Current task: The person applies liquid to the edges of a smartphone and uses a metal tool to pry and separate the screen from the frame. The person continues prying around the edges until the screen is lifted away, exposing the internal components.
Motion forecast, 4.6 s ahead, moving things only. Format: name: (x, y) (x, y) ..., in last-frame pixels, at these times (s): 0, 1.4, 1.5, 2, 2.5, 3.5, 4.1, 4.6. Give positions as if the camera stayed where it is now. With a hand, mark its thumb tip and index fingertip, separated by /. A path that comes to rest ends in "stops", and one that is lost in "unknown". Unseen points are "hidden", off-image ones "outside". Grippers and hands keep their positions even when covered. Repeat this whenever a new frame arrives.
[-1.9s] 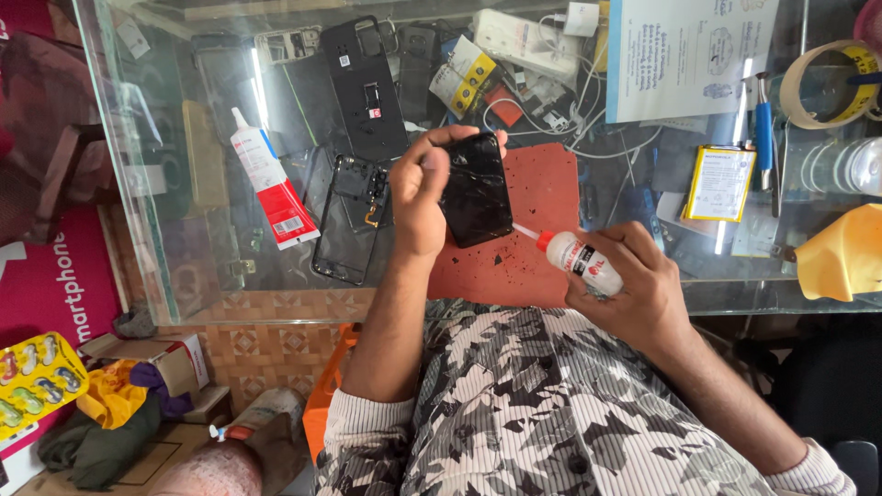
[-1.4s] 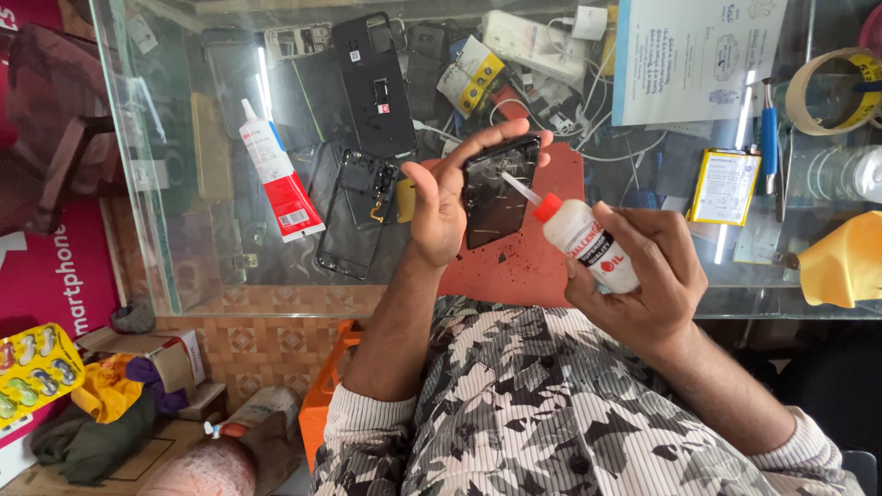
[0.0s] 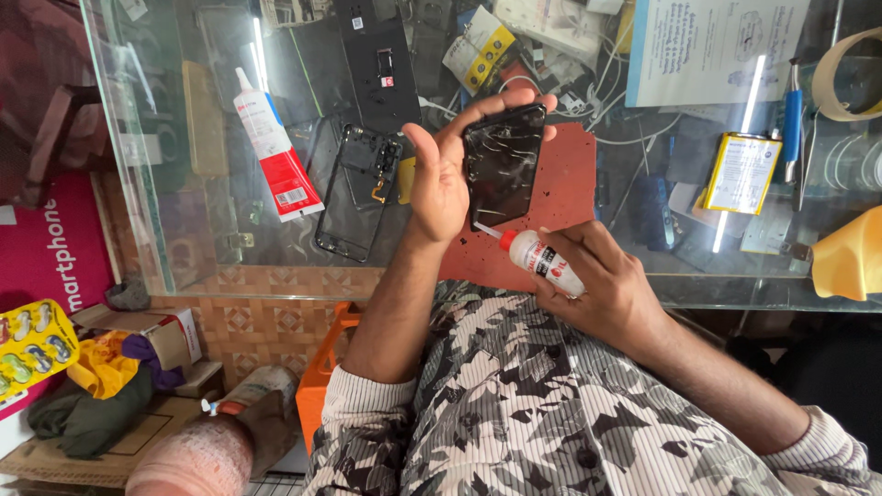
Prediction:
black smartphone with cracked screen: (502, 164) (510, 176) (510, 175) (504, 165) (497, 170) (489, 184) stops
white oil bottle with red cap: (544, 262) (633, 228) (621, 237) (762, 118) (745, 96) stops
left hand: (400, 128)/(521, 107) (426, 156)/(540, 128) (423, 151)/(538, 129) (538, 187)/(486, 117) (545, 169)/(487, 135) (534, 177)/(483, 137) stops
right hand: (543, 281)/(544, 228) (616, 235)/(657, 192) (606, 249)/(637, 205) (728, 136)/(806, 88) outside (821, 175)/(821, 181) (764, 157)/(798, 168) (781, 141)/(787, 147)

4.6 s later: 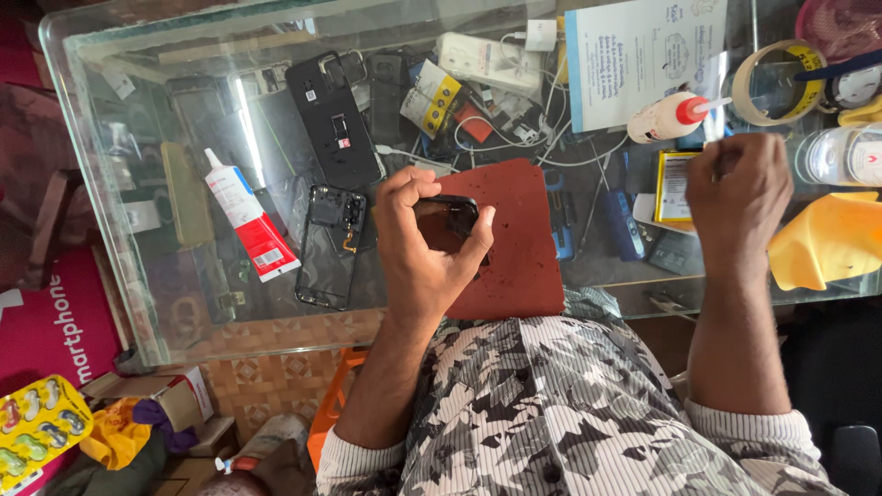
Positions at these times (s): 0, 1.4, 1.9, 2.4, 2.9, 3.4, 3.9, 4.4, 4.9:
black smartphone with cracked screen: (446, 223) (451, 227) (456, 228) (429, 246) (446, 275) (462, 243) (473, 234) (498, 259) (508, 281)
flat metal scalpel: hidden (629, 239) (622, 234) (642, 246) (644, 251) (591, 292) (612, 267) (607, 325) (571, 345)
left hand: (487, 213)/(435, 187) (481, 209)/(428, 200) (481, 211)/(432, 196) (473, 251)/(408, 220) (485, 271)/(433, 257) (503, 234)/(447, 212) (517, 228)/(471, 200) (543, 258)/(490, 215) (552, 283)/(500, 235)
right hand: (719, 148)/(725, 153) (637, 228)/(607, 201) (608, 230)/(603, 214) (599, 235)/(599, 222) (620, 221)/(633, 219) (569, 268)/(564, 259) (581, 240)/(595, 228) (582, 272)/(612, 280) (583, 302)/(600, 303)

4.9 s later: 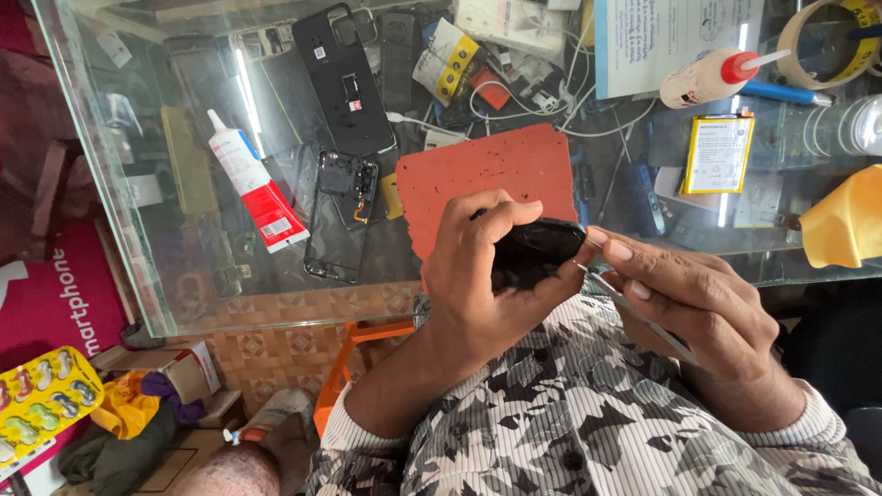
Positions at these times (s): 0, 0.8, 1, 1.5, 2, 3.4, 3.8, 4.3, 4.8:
black smartphone with cracked screen: (533, 252) (531, 253) (533, 256) (533, 259) (537, 262) (545, 271) (527, 241) (484, 217) (482, 215)
flat metal scalpel: (637, 313) (592, 274) (591, 277) (591, 279) (659, 304) (685, 311) (669, 280) (681, 239) outside
left hand: (579, 255)/(529, 201) (576, 254)/(522, 206) (580, 258)/(524, 213) (584, 260)/(523, 219) (583, 253)/(527, 221) (591, 263)/(532, 229) (575, 241)/(521, 206) (513, 169)/(472, 147) (508, 166)/(469, 146)
right hand: (612, 275)/(634, 276) (607, 257)/(634, 283) (607, 259)/(627, 283) (606, 257)/(633, 292) (617, 257)/(652, 283) (624, 270)/(666, 292) (620, 241)/(636, 245) (675, 223)/(675, 203) outside

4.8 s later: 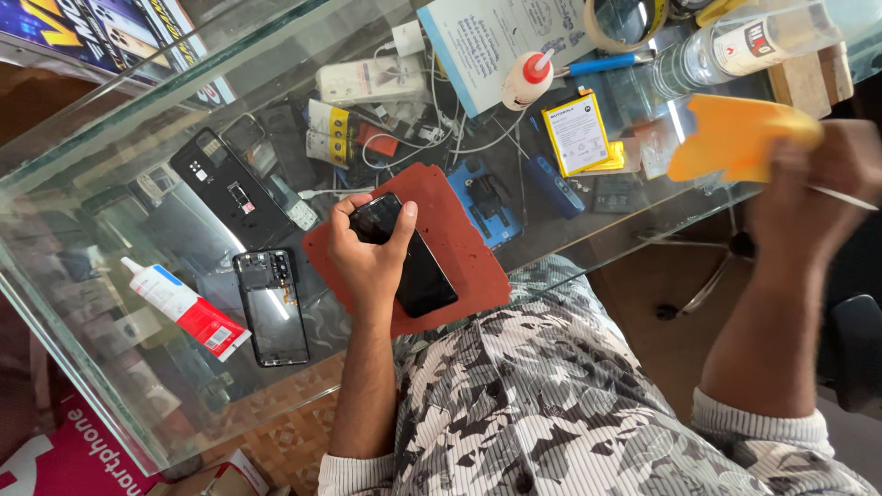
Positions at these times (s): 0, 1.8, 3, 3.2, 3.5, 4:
black smartphone with cracked screen: (405, 256) (349, 335) (384, 287) (377, 284) (380, 281) (404, 271)
flat metal scalpel: (841, 197) (664, 144) stops
yellow cloth: (739, 139) (632, 96) stops
long thin metal pry tool: hidden hidden hidden (527, 197) (556, 209) (631, 243)
left hand: (410, 206)/(371, 201) (296, 293)/(286, 287) (362, 256)/(341, 233) (383, 249)/(342, 236) (398, 242)/(348, 237) (442, 250)/(389, 251)

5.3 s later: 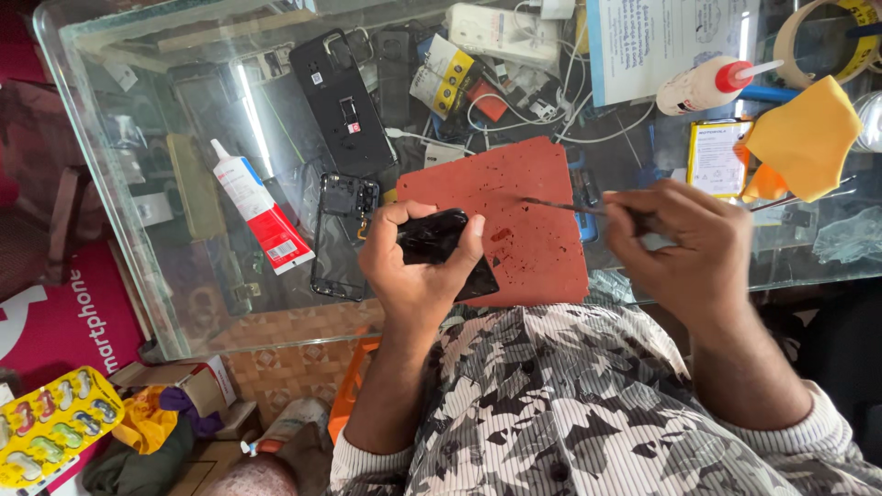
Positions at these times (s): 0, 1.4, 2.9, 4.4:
black smartphone with cracked screen: (446, 252) (513, 292) (523, 280) (520, 251)
long thin metal pry tool: (606, 211) (725, 319) (707, 329) (694, 273)
left hand: (478, 222)/(430, 212) (562, 286)/(508, 264) (570, 274)/(514, 258) (562, 247)/(512, 220)
right hand: (614, 207)/(615, 195) (618, 289)/(646, 278) (594, 262)/(612, 266) (574, 254)/(586, 251)

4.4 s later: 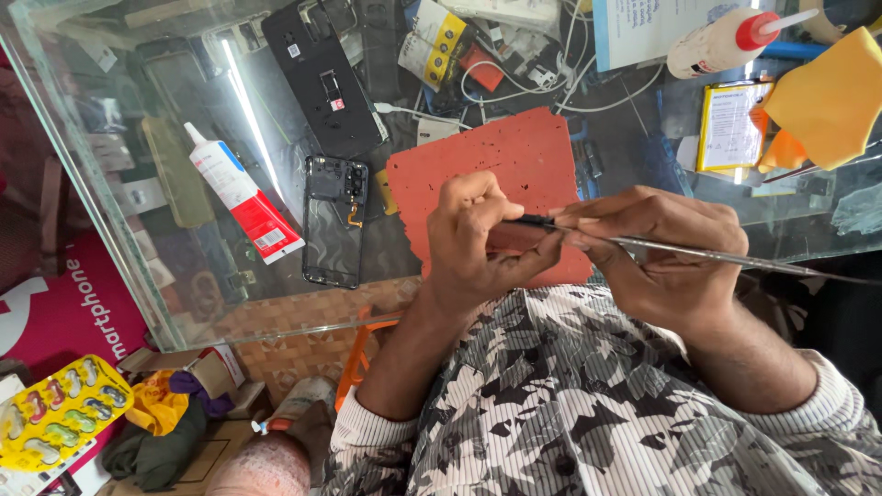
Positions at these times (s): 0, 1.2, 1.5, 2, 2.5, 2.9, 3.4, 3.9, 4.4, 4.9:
black smartphone with cracked screen: (521, 234) (465, 223) (463, 220) (467, 220) (454, 206) (460, 206) (463, 214) stops
long thin metal pry tool: (710, 255) (598, 231) (599, 261) (602, 219) (592, 225) (596, 221) (588, 230) (590, 208) (604, 194) (597, 214)
left hand: (565, 228)/(511, 202) (442, 204)/(427, 196) (436, 203)/(427, 191) (459, 195)/(428, 193) (427, 159)/(406, 168) (401, 170)/(418, 173) (440, 181)/(424, 186) (456, 177)/(423, 186) (458, 176)/(431, 188) (456, 178)/(431, 188)
right hand: (578, 237)/(592, 233) (507, 226)/(526, 224) (495, 231)/(513, 225) (503, 215)/(516, 215) (505, 211)/(517, 213) (514, 204)/(523, 195) (508, 212)/(525, 211) (503, 209)/(517, 205) (506, 206)/(522, 203) (503, 212)/(517, 209)

